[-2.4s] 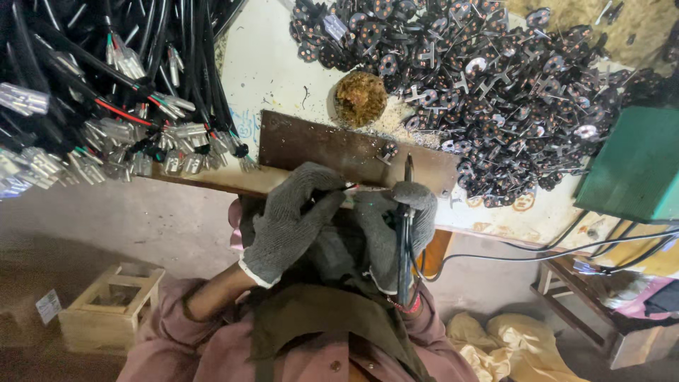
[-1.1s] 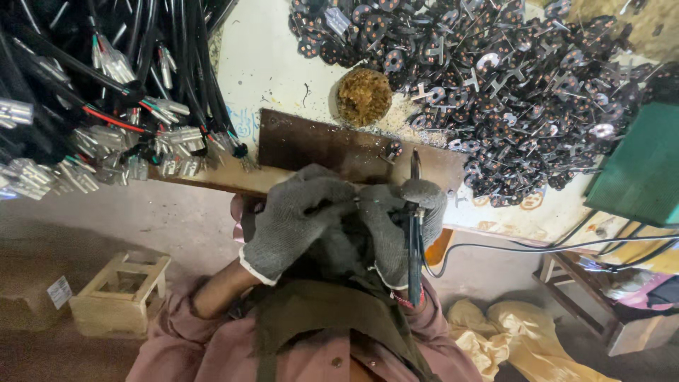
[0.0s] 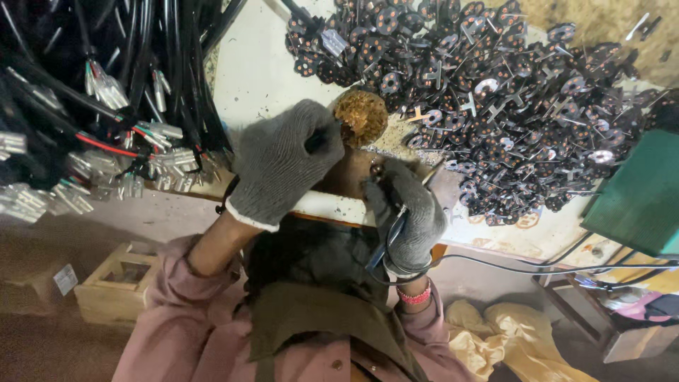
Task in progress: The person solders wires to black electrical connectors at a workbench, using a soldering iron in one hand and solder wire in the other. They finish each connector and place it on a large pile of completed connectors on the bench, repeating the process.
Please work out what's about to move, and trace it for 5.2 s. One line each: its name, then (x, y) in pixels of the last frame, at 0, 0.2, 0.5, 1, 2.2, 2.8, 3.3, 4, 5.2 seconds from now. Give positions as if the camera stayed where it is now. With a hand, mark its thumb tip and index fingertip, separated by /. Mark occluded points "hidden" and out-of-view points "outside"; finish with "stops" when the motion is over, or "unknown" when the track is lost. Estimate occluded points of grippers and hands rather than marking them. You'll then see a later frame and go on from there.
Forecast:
blue-handled soldering iron: (402, 218) (417, 228) (393, 218) (403, 238) (393, 236) (392, 236) (394, 237) (432, 260) (403, 238)
black cable with colored wires: (314, 142) (293, 179) (328, 189) (337, 193) (345, 191) (343, 194) stops
round black connector disc: (377, 170) (377, 179) (361, 174) (364, 172) (364, 172) hidden hidden (358, 183) (370, 169)
left hand: (338, 129)/(326, 124) (319, 175)/(311, 168) (347, 186)/(334, 182) (354, 190)/(346, 186) (360, 186)/(353, 178) (357, 183)/(349, 181) (357, 189)/(349, 185) (351, 195)/(346, 190) (353, 202)/(349, 181)
right hand: (374, 190)/(398, 180) (381, 195)/(405, 189) (359, 204)/(391, 185) (392, 227)/(398, 210) (372, 228)/(382, 212) (377, 221)/(387, 209) (376, 228)/(385, 213) (407, 225)/(411, 217) (390, 218)/(400, 202)

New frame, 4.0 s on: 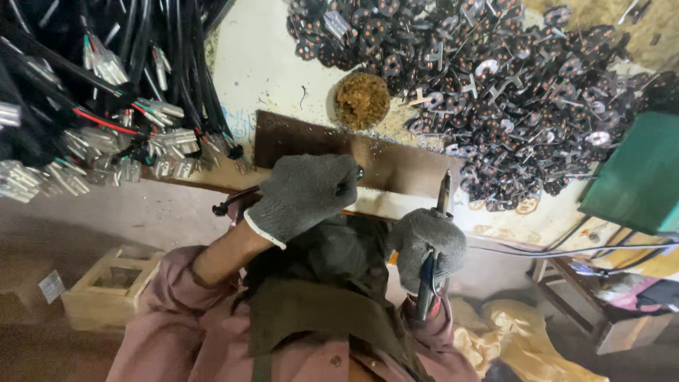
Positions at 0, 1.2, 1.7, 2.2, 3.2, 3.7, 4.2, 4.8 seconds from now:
blue-handled soldering iron: (433, 249) (403, 229) (402, 225) (428, 221) (408, 219) (416, 219) (424, 217) (385, 216)
black cable with colored wires: (339, 188) (341, 187) (338, 192) (318, 185) (332, 189) (332, 188) (319, 103) (325, 199)
round black connector disc: (358, 173) (370, 158) (362, 165) (348, 146) (363, 151) (363, 156) (356, 161) (347, 165)
left hand: (350, 186)/(345, 181) (353, 192)/(348, 172) (336, 195)/(339, 183) (338, 186)/(342, 174) (348, 190)/(349, 180) (355, 192)/(354, 188) (328, 92)/(322, 90) (340, 202)/(337, 192)
right hand: (407, 215)/(411, 207) (390, 209)/(399, 194) (361, 203)/(387, 184) (402, 197)/(426, 188) (370, 187)/(392, 174) (369, 199)/(407, 180) (386, 197)/(421, 186) (358, 193)/(382, 178)

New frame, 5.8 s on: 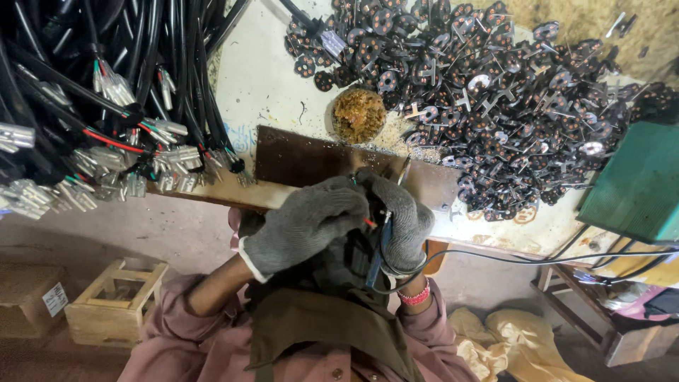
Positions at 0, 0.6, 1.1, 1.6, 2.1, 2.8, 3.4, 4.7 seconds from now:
blue-handled soldering iron: (386, 223) (399, 219) (387, 245) (387, 244) (390, 243) (383, 248) (388, 244) (432, 217)
black cable with colored wires: (342, 212) (338, 195) (339, 198) (339, 198) (340, 195) (341, 201) (341, 199) (307, 186)
round black connector disc: (359, 177) (358, 179) (358, 181) (358, 180) (360, 179) hidden hidden (328, 171)
left hand: (350, 217)/(356, 205) (348, 190)/(345, 177) (350, 199)/(345, 189) (353, 196)/(347, 187) (355, 196)/(349, 181) (356, 198)/(349, 189) (354, 196)/(347, 187) (319, 182)/(313, 181)
right hand: (361, 203)/(377, 181) (373, 202)/(384, 180) (372, 230)/(384, 221) (368, 226)/(377, 219) (370, 226)/(382, 219) (365, 228)/(375, 221) (366, 230)/(378, 220) (413, 177)/(415, 182)

